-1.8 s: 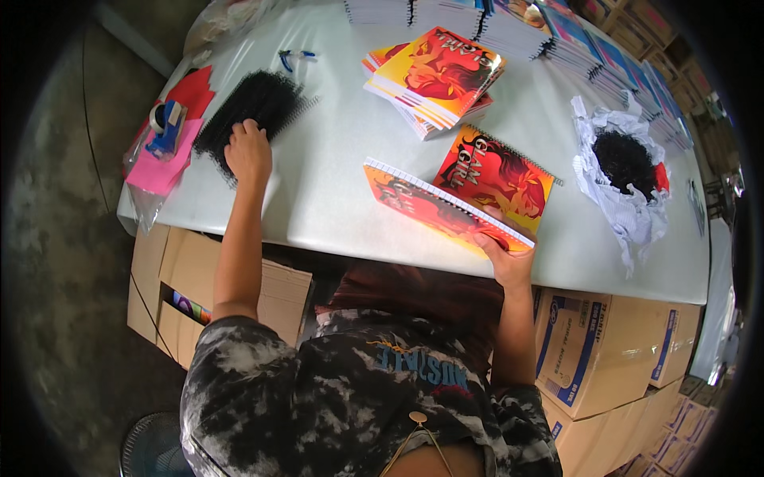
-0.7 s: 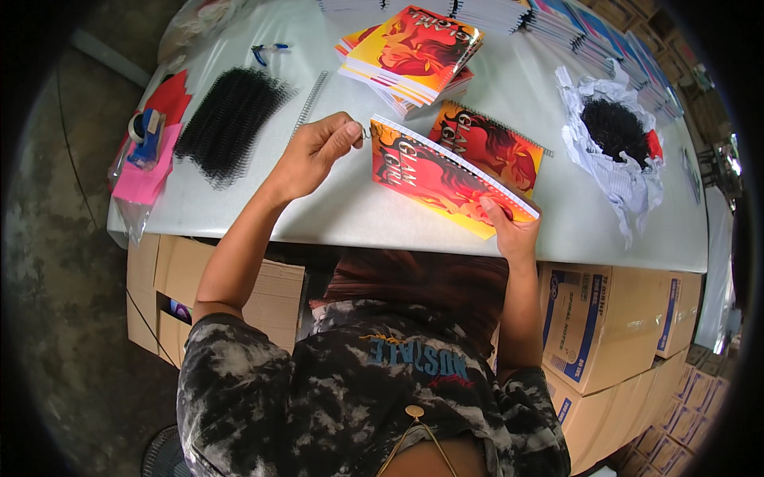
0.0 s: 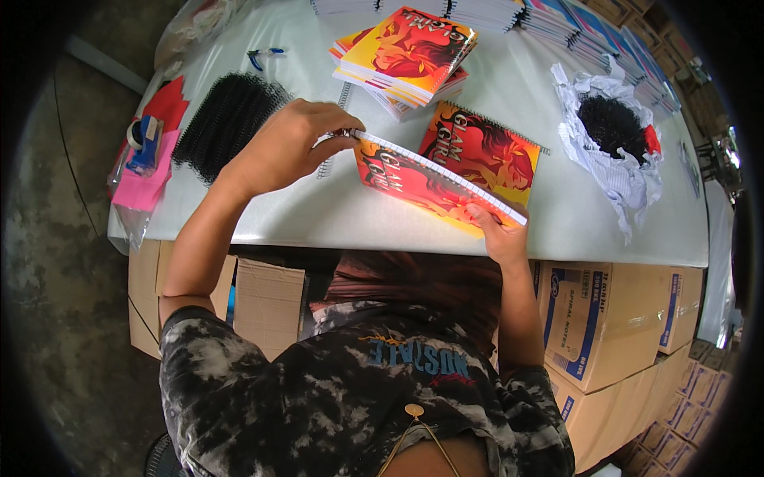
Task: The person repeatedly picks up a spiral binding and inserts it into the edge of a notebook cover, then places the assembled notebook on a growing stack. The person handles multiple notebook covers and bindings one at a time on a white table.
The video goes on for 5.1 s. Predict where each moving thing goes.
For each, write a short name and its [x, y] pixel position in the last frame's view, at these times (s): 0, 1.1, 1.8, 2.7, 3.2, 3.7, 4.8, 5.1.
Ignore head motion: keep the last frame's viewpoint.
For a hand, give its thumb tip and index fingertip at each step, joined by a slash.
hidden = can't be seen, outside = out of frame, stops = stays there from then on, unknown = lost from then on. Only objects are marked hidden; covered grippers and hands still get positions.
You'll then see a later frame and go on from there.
Glam Girl notebook, orange front and blue back: [436, 185] [395, 214] [389, 220] [406, 220] [428, 160] [460, 226] [483, 168] [503, 159]
black spiral binding coil: [332, 149] [316, 154] [343, 194] [400, 172] [445, 157] [511, 201] [468, 204] [493, 194]
left hand: [349, 154]/[352, 132] [376, 259]/[342, 196] [318, 214]/[274, 136] [432, 277]/[436, 195] [451, 292]/[431, 205] [454, 182]/[461, 170] [422, 181]/[398, 145] [449, 176]/[446, 133]
right hand: [472, 208]/[468, 191] [429, 233]/[432, 207] [414, 243]/[413, 215] [411, 223]/[410, 192] [428, 241]/[446, 189] [475, 191]/[479, 184] [503, 228]/[542, 208] [512, 214]/[552, 195]

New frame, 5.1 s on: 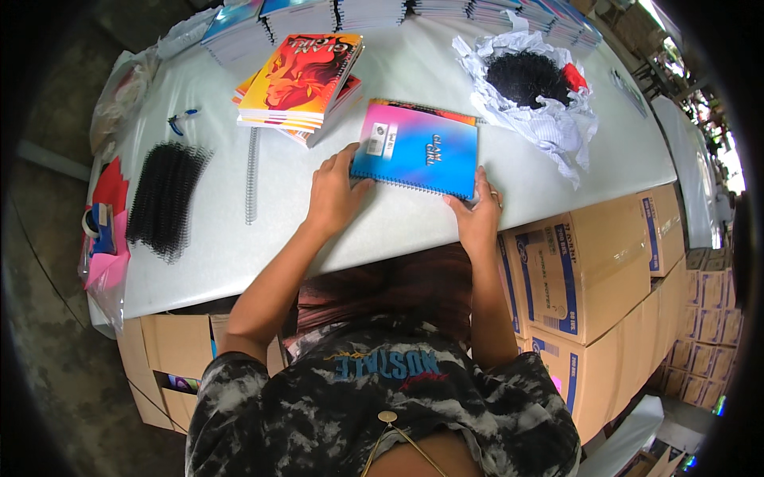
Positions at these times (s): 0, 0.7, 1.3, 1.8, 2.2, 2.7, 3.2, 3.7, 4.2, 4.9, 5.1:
Glam Girl notebook, orange front and blue back: [303, 74] [324, 94] [312, 87] [350, 128] [363, 209] [360, 218] [372, 190] [360, 192] [358, 200] [318, 235] [323, 240]
black spiral binding coil: [412, 188] [396, 180] stops
black spiral binding coil: [252, 175] [252, 175] [252, 175] [252, 175] [252, 175] [241, 189] [234, 188] [219, 228] [241, 189] [209, 212] [193, 225]
left hand: [370, 184]/[356, 145] [317, 146]/[329, 115] [320, 129]/[321, 107] [355, 221]/[351, 170] [314, 228]/[308, 203] [251, 155]/[240, 150] [253, 170]/[263, 188] [266, 152]/[267, 179] [263, 199]/[264, 175] [279, 234]/[207, 178] [320, 280]/[273, 222]
right hand: [447, 200]/[481, 168] [386, 196]/[379, 166] [390, 183]/[380, 152] [386, 159]/[384, 145] [402, 214]/[411, 194] [396, 227]/[391, 204] [411, 198]/[407, 178] [404, 205]/[395, 185] [400, 211]/[388, 192] [365, 247]/[351, 231] [360, 243]/[347, 226]

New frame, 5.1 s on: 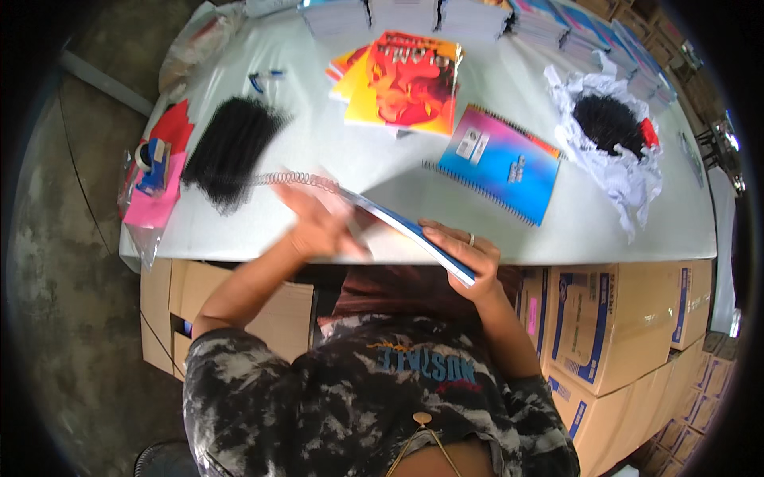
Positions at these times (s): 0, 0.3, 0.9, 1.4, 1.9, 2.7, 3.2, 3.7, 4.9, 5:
Glam Girl notebook, orange front and blue back: [400, 230] [396, 230] [390, 225] [402, 229] [396, 241] [466, 263] [449, 253] [521, 217] [504, 165] [505, 161]
black spiral binding coil: [298, 179] [296, 175] [324, 182] [351, 179] [414, 197] [519, 233] [489, 225] [573, 195] [519, 131] [526, 131]
left hand: [381, 268]/[355, 199] [349, 224]/[300, 156] [387, 267]/[368, 201] [414, 297]/[396, 202] [421, 287]/[411, 211] [453, 242]/[467, 211] [450, 214]/[460, 198] [510, 208]/[508, 178] [460, 191]/[457, 158] [462, 179]/[464, 143]
right hand: [436, 243]/[431, 223] [426, 253]/[422, 231] [427, 243]/[413, 226] [414, 244]/[410, 220] [402, 245]/[397, 219] [466, 260]/[487, 198] [469, 217]/[471, 209] [567, 207]/[586, 182] [518, 228]/[548, 212] [520, 226]/[553, 210]

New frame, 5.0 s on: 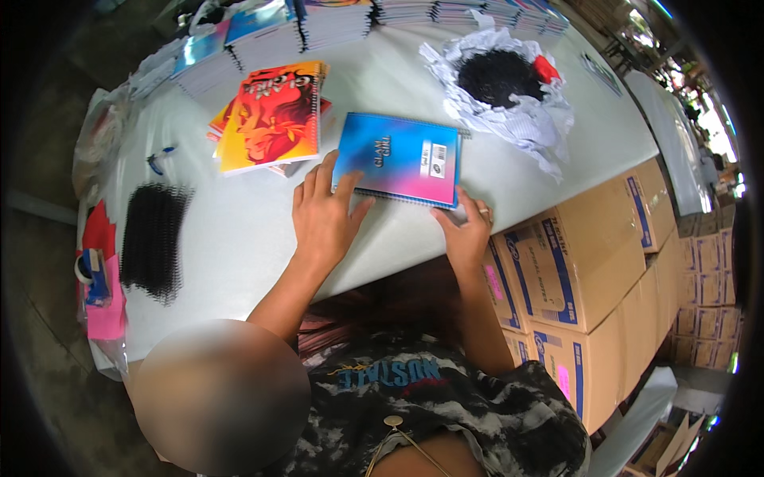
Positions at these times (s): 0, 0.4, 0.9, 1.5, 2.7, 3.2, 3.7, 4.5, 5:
Glam Girl notebook, orange front and blue back: [272, 119] [328, 207] [337, 229] [333, 224] [336, 211] [331, 220] [330, 228] [307, 280] [320, 277]
black spiral binding coil: hidden hidden hidden [185, 238] [224, 220] [217, 270] [224, 217] [211, 263] [239, 241]
left hand: [357, 196]/[345, 162] [343, 277]/[348, 242] [232, 231]/[232, 218] [185, 216]/[178, 223] [229, 207]/[240, 235] [212, 198]/[227, 226] [241, 206]/[233, 190] [261, 287]/[181, 263] [324, 306]/[289, 269]
right hand: [435, 214]/[463, 186] [373, 233]/[374, 202] [379, 240]/[376, 225] [377, 229]/[370, 207] [378, 212]/[371, 192] [378, 220]/[364, 201] [372, 232]/[355, 213] [352, 289]/[338, 268] [350, 279]/[339, 257]

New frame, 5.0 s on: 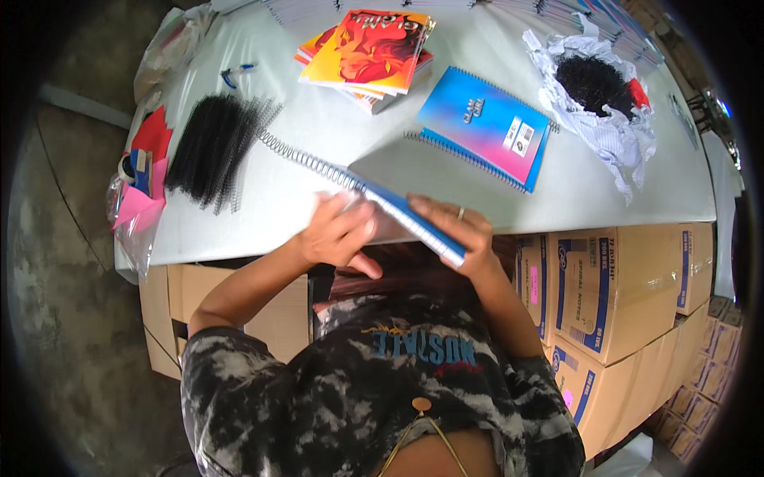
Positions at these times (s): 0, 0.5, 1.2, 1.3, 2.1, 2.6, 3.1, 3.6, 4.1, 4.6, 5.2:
Glam Girl notebook, orange front and blue back: [392, 215] [394, 214] [374, 174] [375, 194] [443, 219] [438, 195] [493, 130] stops
Glam Girl notebook, orange front and blue back: [368, 49] [368, 49] [368, 49] [368, 49] [368, 49] [368, 49] [368, 49] [368, 49] [368, 79] [414, 177] [413, 175]
black spiral binding coil: [310, 161] [318, 151] [354, 164] [355, 182] [490, 184] [480, 169] [479, 161] [488, 167] [480, 165] stops
left hand: [376, 251]/[358, 200] [400, 258]/[367, 181] [400, 281]/[394, 218] [366, 238]/[323, 146] [424, 166]/[431, 148] [432, 157]/[436, 135] [446, 136]/[425, 97] [444, 163]/[433, 126] [364, 133]/[381, 111] [361, 184]/[351, 147] [222, 122]/[217, 120]
right hand: [419, 227]/[418, 200] [416, 224]/[409, 198] [409, 211]/[403, 181] [396, 225]/[384, 198] [467, 177]/[458, 164] [461, 166]/[487, 148] [511, 190]/[549, 178] [513, 188]/[548, 171] [477, 195]/[499, 159] [447, 194]/[445, 176] [453, 195]/[449, 169]

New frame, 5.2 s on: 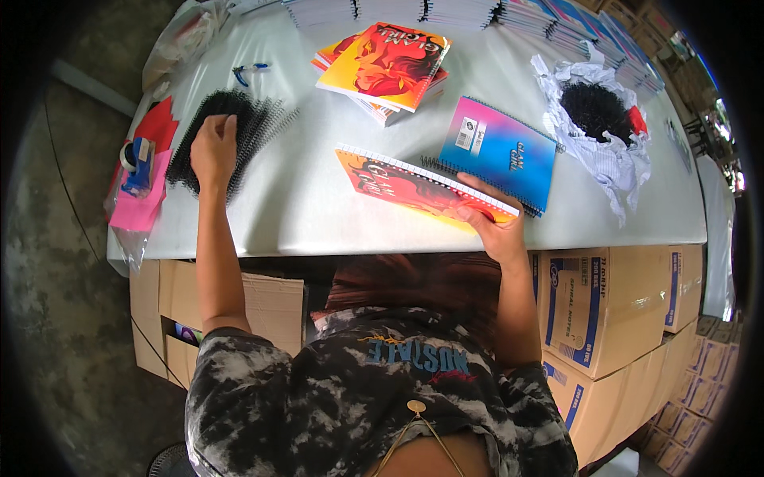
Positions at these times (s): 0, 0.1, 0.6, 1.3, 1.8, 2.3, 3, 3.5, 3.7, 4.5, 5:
Glam Girl notebook, orange front and blue back: [420, 188] [426, 183] [425, 180] [417, 191] [396, 209] [405, 207] [403, 210] [389, 219] [393, 212] [418, 210] [388, 201]
black spiral binding coil: hidden [268, 129] [297, 174] [333, 143] [322, 141] [330, 147] [327, 155] [332, 188] [318, 164] [356, 149] [366, 181]
left hand: [235, 119]/[228, 117] [275, 123]/[278, 116] [328, 133]/[328, 160] [330, 155]/[342, 127] [365, 186]/[294, 110] [365, 186]/[293, 95] [380, 261]/[361, 190] [358, 186]/[286, 124] [379, 266]/[363, 209] [418, 273]/[422, 214] [417, 254]/[412, 212]
right hand: [460, 210]/[458, 185] [464, 202]/[462, 179] [464, 199]/[460, 177] [457, 209]/[451, 185] [432, 231]/[424, 210] [436, 227]/[431, 207] [427, 233]/[426, 211] [418, 232]/[412, 211] [429, 226]/[420, 210] [418, 213]/[416, 187] [394, 221]/[393, 186]

